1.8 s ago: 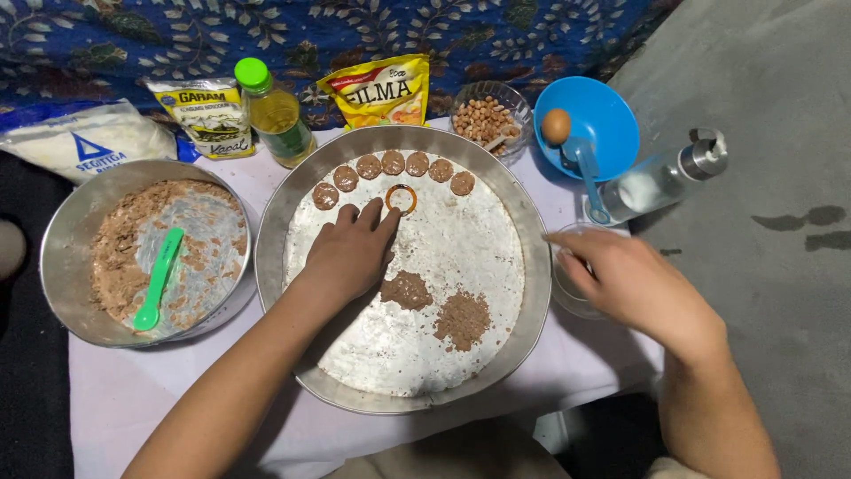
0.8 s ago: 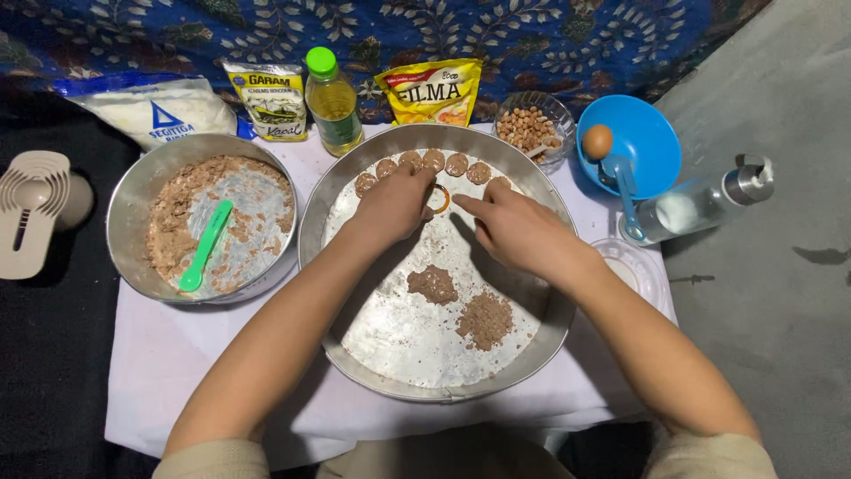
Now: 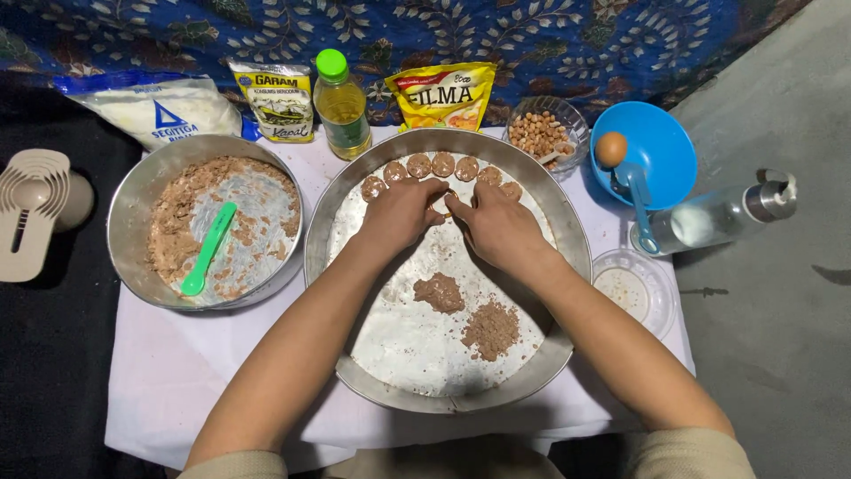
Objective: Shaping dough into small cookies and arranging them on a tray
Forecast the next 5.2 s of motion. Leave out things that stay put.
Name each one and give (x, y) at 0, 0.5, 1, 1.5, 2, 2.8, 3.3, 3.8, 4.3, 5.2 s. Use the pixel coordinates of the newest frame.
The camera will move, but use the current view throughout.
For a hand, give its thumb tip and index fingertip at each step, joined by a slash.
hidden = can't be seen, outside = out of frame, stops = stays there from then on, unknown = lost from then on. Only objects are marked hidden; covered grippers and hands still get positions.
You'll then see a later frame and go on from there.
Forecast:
right hand: (466, 230)/(450, 209) (463, 230)/(441, 213) (467, 231)/(445, 215) (468, 224)/(447, 211) (463, 229)/(442, 209) (460, 225)/(440, 215) (463, 219)/(446, 210) stops

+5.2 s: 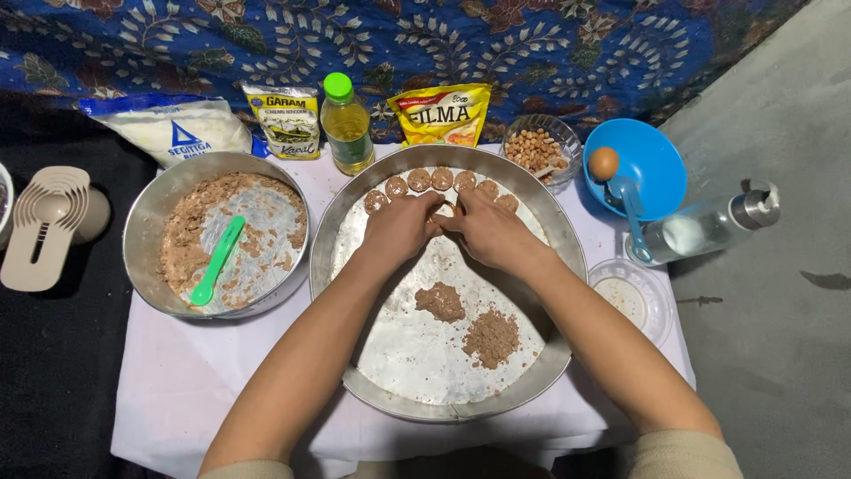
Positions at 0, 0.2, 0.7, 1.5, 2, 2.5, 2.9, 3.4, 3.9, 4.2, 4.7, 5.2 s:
small beige measuring spoon: (545, 172) (545, 172) (545, 172) (545, 172) (545, 172) hidden hidden hidden (533, 143) (571, 146) (549, 168) (558, 150)
right hand: (459, 227)/(444, 231) (466, 226)/(452, 226) (463, 224)/(441, 220) (465, 236)/(448, 229) (462, 242)/(445, 224) (564, 172)/(543, 148) (550, 188)/(530, 175) (556, 143)/(557, 140) (549, 140)/(540, 135) (581, 145)/(573, 142) (561, 163)/(551, 154) (588, 160)/(578, 147)

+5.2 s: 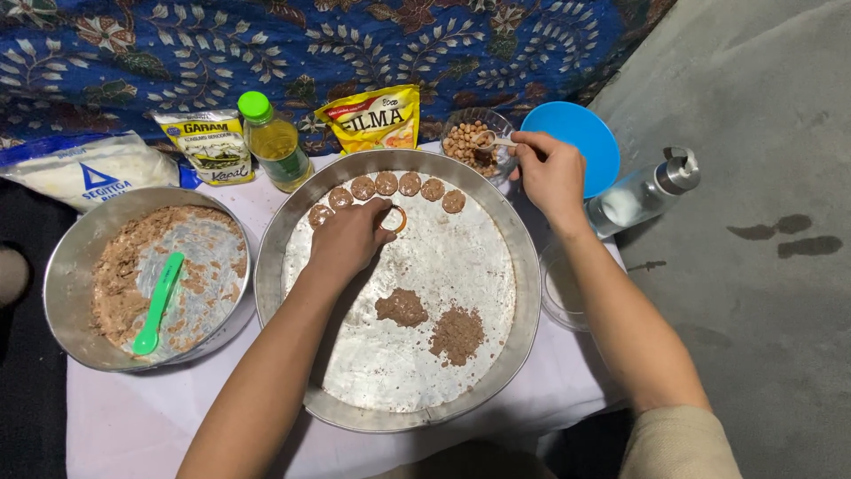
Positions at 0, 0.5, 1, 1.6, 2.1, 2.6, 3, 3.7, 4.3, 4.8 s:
small beige measuring spoon: (492, 141) (417, 184) (404, 208) (401, 213) (402, 213) (401, 212) (402, 209) (434, 166) (464, 162) (485, 159)
right hand: (524, 147)/(512, 135) (452, 181)/(437, 168) (436, 202)/(422, 194) (437, 213)/(420, 203) (437, 208)/(422, 201) (435, 214)/(414, 207) (434, 214)/(415, 205) (471, 168)/(455, 160) (480, 173)/(470, 154) (422, 304)/(421, 292)

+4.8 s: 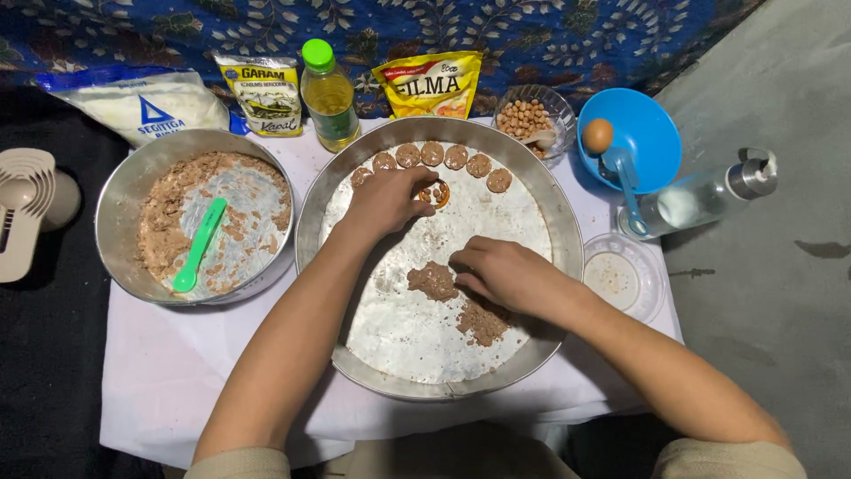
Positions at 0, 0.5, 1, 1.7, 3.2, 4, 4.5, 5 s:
pinch of brown dough: hidden hidden hidden (454, 282) (436, 194) stops
right hand: (458, 279)/(456, 267) (447, 300)/(454, 272) (446, 294)/(451, 279) (451, 284)/(451, 279) (443, 191)/(442, 181) (455, 212)/(441, 195) (456, 214)/(439, 198) (449, 207)/(438, 196)

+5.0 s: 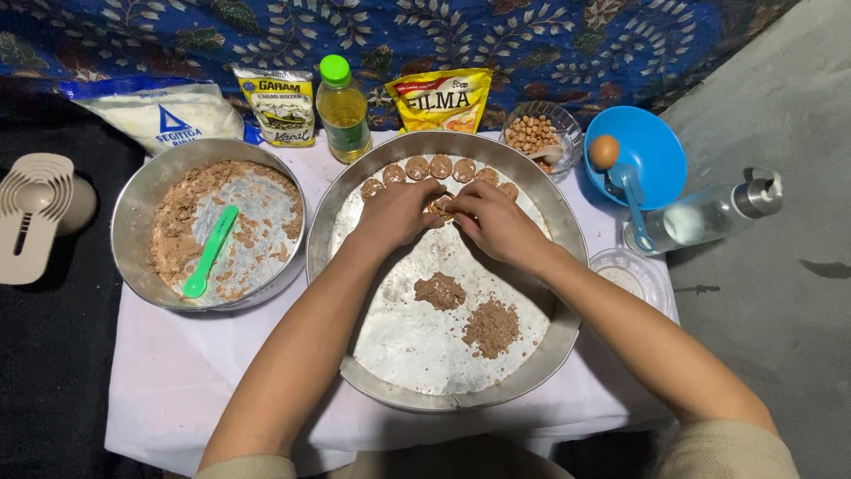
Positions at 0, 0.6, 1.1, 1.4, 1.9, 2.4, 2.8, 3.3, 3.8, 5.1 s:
right hand: (457, 219)/(446, 207) (469, 230)/(444, 212) (467, 222)/(448, 199) (467, 233)/(443, 203) (465, 240)/(438, 213) (473, 240)/(449, 207) (495, 308)/(481, 302) (497, 318)/(495, 322) (483, 272)/(479, 272) (442, 206)/(438, 199)

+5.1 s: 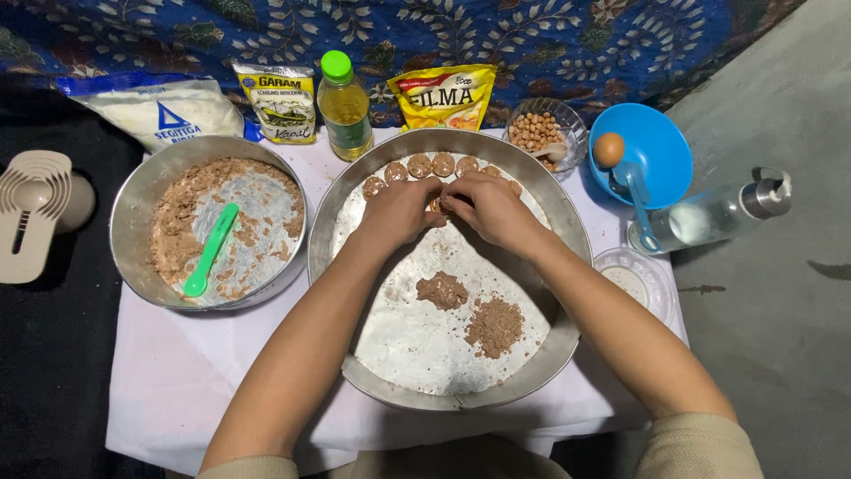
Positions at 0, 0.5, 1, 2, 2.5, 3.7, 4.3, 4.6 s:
right hand: (445, 205)/(442, 198) (452, 204)/(439, 194) (457, 199)/(443, 188) (563, 137)/(564, 132) (522, 92)/(521, 93) (466, 231)/(450, 213) (465, 245)/(447, 220) (463, 238)/(445, 212)

